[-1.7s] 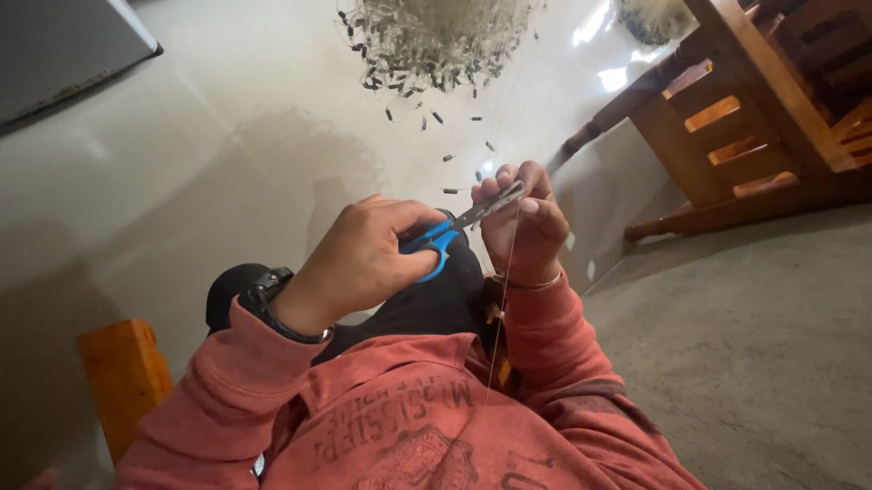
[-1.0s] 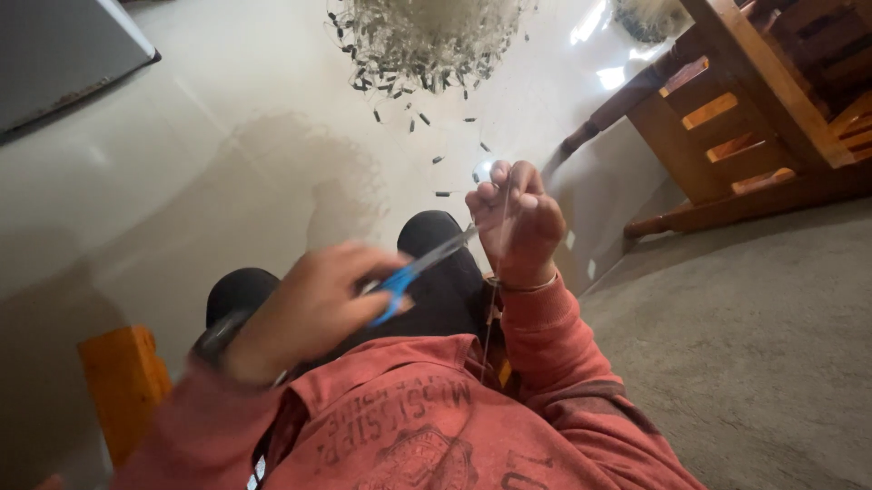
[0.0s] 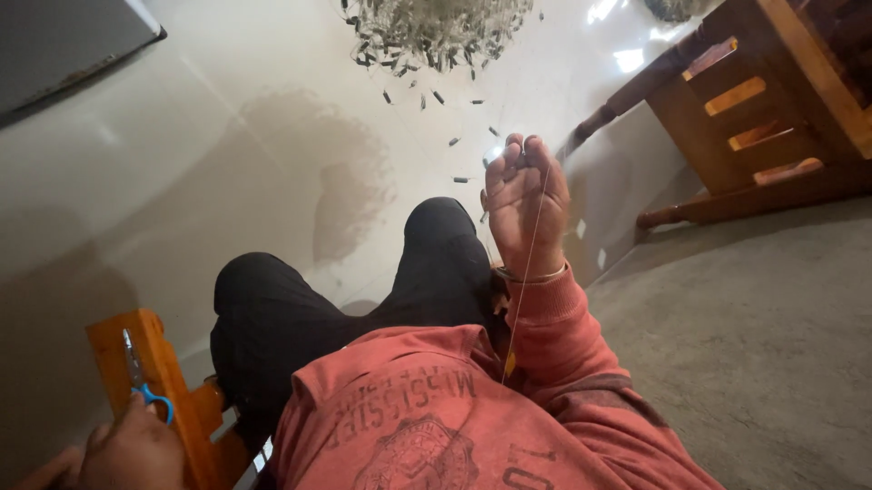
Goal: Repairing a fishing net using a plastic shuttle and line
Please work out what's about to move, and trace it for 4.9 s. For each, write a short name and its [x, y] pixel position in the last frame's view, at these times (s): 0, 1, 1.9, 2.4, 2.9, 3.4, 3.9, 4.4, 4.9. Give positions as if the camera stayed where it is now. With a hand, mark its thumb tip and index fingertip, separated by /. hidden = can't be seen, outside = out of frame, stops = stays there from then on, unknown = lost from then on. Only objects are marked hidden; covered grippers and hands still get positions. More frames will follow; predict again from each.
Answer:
green plastic netting shuttle: hidden [440, 257] [308, 418] [289, 362] [301, 331] [298, 309] [359, 373] [380, 390] [326, 307]
fishing net with sinkers: [436, 35] [443, 41] [414, 40] [411, 22] [416, 19] [431, 46] [424, 57] stops
left hand: [145, 410]/[149, 433] [425, 209]/[443, 228] [286, 391]/[319, 412] [265, 330]/[290, 347] [290, 293]/[313, 307] [303, 298]/[321, 299] [382, 383]/[376, 388] [404, 394]/[399, 400] [338, 318]/[338, 268]
right hand: [537, 147]/[535, 149] [510, 164]/[503, 155] [443, 135]/[454, 112] [479, 129]/[419, 146] [502, 170]/[448, 173] [521, 188]/[460, 161] [510, 213]/[481, 197] [497, 204]/[487, 213] [532, 223]/[516, 231]

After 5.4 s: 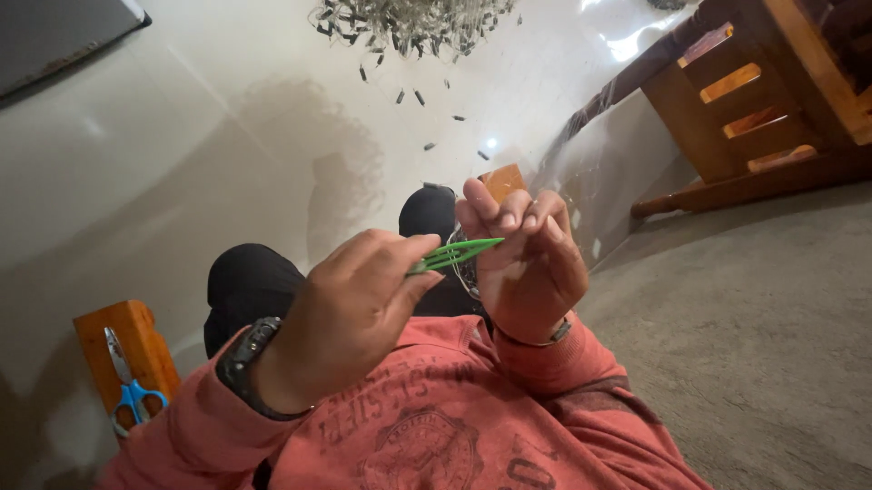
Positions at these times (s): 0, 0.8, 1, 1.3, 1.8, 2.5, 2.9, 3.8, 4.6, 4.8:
green plastic netting shuttle: [426, 261] [442, 236] [451, 231] [446, 230] [436, 228] [421, 245] [423, 267] [490, 230] [336, 345] [355, 332]
fishing net with sinkers: [413, 30] [425, 30] [431, 31] [436, 32] [435, 31] [436, 31] [432, 34] [435, 25] [425, 30] [420, 28]
left hand: [435, 280]/[435, 240] [449, 248]/[444, 222] [454, 246]/[450, 221] [450, 243]/[448, 214] [444, 239]/[445, 210] [428, 251]/[425, 227] [439, 268]/[435, 248] [517, 247]/[520, 214] [375, 307]/[390, 292] [383, 297]/[400, 277]
right hand: [546, 225]/[530, 236] [544, 222]/[534, 232] [544, 225]/[533, 236] [548, 227]/[537, 240] [562, 228]/[551, 237] [563, 233]/[548, 242] [560, 235]/[546, 243] [531, 239]/[527, 245] [516, 225]/[514, 230] [532, 230]/[530, 231]

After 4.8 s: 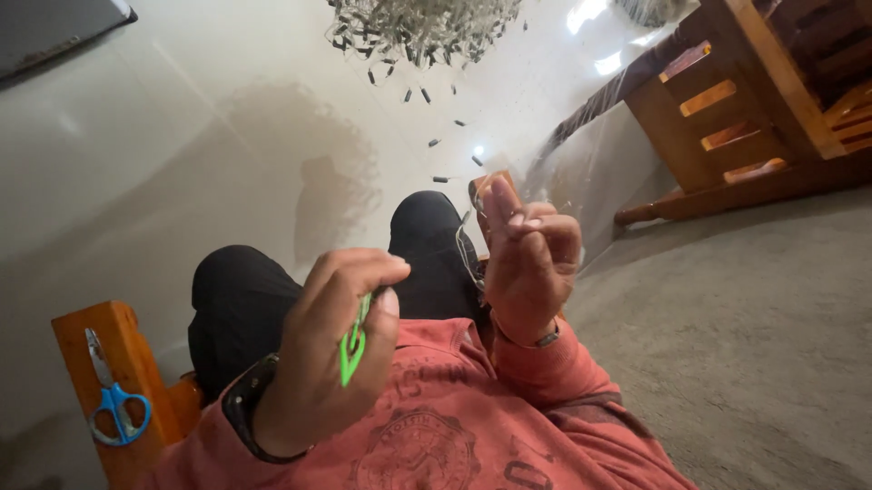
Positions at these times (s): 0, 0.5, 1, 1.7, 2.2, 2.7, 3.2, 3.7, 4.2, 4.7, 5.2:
green plastic netting shuttle: [357, 332] [233, 347] [331, 323] [346, 342] [402, 376] [399, 385] [210, 322] [383, 290] [393, 277] [466, 261] [415, 351]
fishing net with sinkers: [424, 35] [419, 38] [405, 38] [406, 41] [412, 45] [421, 47] [423, 52] [429, 45] [431, 44] [434, 30] [430, 23]
left hand: [385, 298]/[402, 278] [81, 329]/[174, 323] [368, 318]/[385, 295] [391, 331]/[396, 326] [422, 379]/[455, 382] [421, 368]/[444, 358] [130, 305]/[199, 294] [412, 287]/[448, 232] [450, 282]/[466, 259] [519, 298]/[514, 304] [379, 356]/[370, 367]
right hand: [529, 234]/[527, 235] [526, 226]/[526, 225] [520, 246]/[520, 245] [483, 259]/[498, 264] [482, 277]/[501, 274] [488, 281]/[509, 276] [493, 278]/[515, 273] [494, 276]/[514, 274] [490, 279]/[509, 274] [468, 261]/[481, 255] [473, 234]/[492, 235]

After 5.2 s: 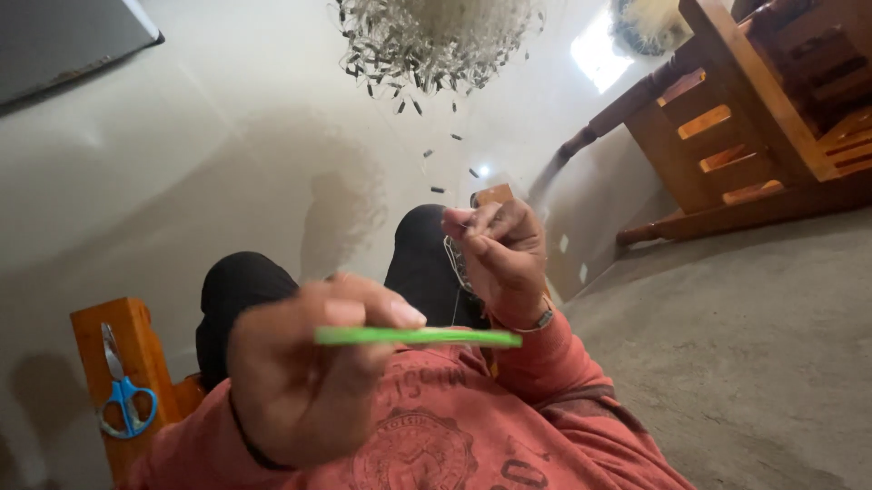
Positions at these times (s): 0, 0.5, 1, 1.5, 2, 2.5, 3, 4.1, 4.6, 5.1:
green plastic netting shuttle: [416, 336] [442, 373] [452, 383] [470, 366] [466, 355] [462, 311] [337, 318] [354, 373] [386, 371] [227, 304]
fishing net with sinkers: [436, 49] [432, 56] [425, 59] [422, 58] [422, 59] [426, 63] [431, 69] [431, 65] [437, 61] [443, 50]
left hand: [382, 338]/[374, 351] [456, 309]/[451, 288] [473, 314]/[465, 302] [468, 292]/[449, 294] [460, 291]/[437, 288] [442, 274]/[442, 232] [282, 354]/[284, 333] [401, 375]/[427, 367] [428, 377]/[440, 386] [122, 343]/[201, 285]
right hand: [473, 241]/[491, 243] [486, 260]/[508, 257] [485, 262]/[507, 261] [485, 265]/[505, 266] [487, 265]/[508, 264] [484, 268]/[504, 266] [485, 269]/[505, 266] [475, 272]/[493, 267] [467, 278]/[486, 273] [502, 222]/[522, 225]

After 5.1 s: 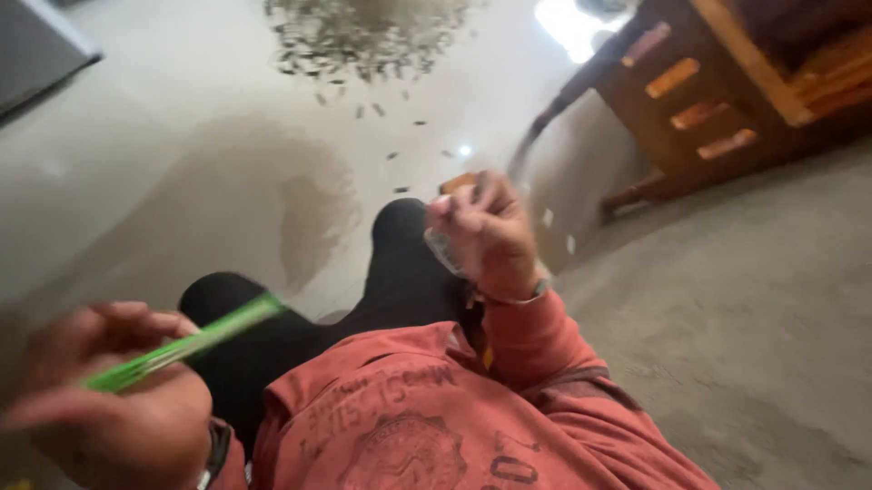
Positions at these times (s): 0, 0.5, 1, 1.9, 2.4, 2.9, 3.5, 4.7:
green plastic netting shuttle: [170, 353] [187, 308] [212, 313] [329, 334] [298, 342] [272, 348] [167, 310] [421, 271]
fishing net with sinkers: [368, 44] [353, 53] [358, 59] [418, 176] [422, 173] [427, 169] [378, 94] [376, 81]
left hand: [41, 424]/[145, 333] [33, 324]/[122, 269] [152, 296]/[198, 249] [307, 306]/[351, 295] [354, 314]/[389, 302] [262, 320]/[272, 298] [174, 332]/[171, 297] [474, 282]/[472, 243]
right hand: [460, 219]/[482, 218] [473, 199]/[488, 199] [501, 197]/[509, 189] [470, 165]/[475, 166] unknown

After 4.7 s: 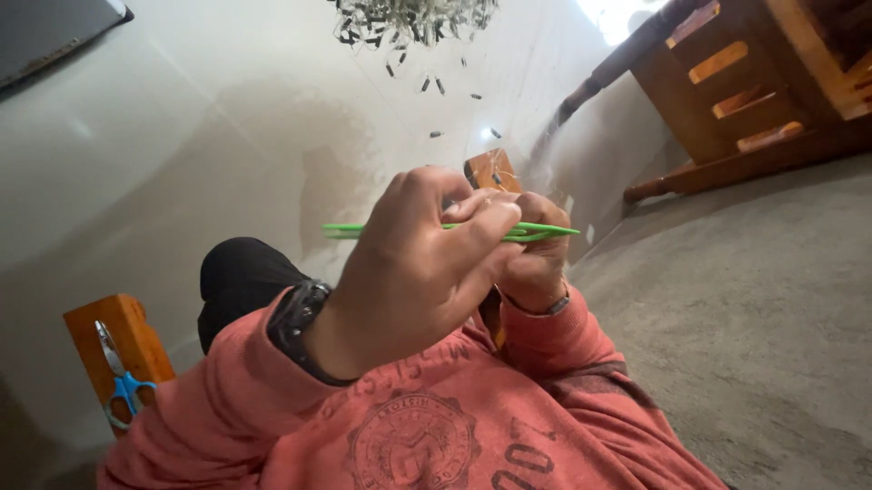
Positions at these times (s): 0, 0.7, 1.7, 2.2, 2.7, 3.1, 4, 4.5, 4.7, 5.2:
green plastic netting shuttle: [450, 231] [397, 336] [482, 345] [441, 259] [260, 246] [163, 377] [364, 385] [322, 381] [326, 380] [247, 381]
fishing net with sinkers: [414, 24] [387, 13] [373, 24] [377, 24] [377, 24] [377, 31] [367, 30] [375, 33] [377, 30] [398, 22]
left hand: [504, 247]/[506, 204] [400, 321]/[382, 330] [467, 261]/[462, 254] [413, 208]/[404, 184] [239, 258]/[229, 235] [234, 366]/[215, 337] [387, 396]/[400, 402] [368, 383]/[377, 370] [379, 392]/[382, 365] [242, 395]/[297, 343]
right hand: [495, 255]/[508, 237] [480, 201]/[503, 197] [474, 218]/[501, 220] [486, 226]/[513, 224] [484, 215]/[513, 219] [476, 216]/[501, 215] [449, 220]/[472, 219] [503, 219]/[494, 220] [496, 234]/[494, 220] [509, 197]/[503, 201]

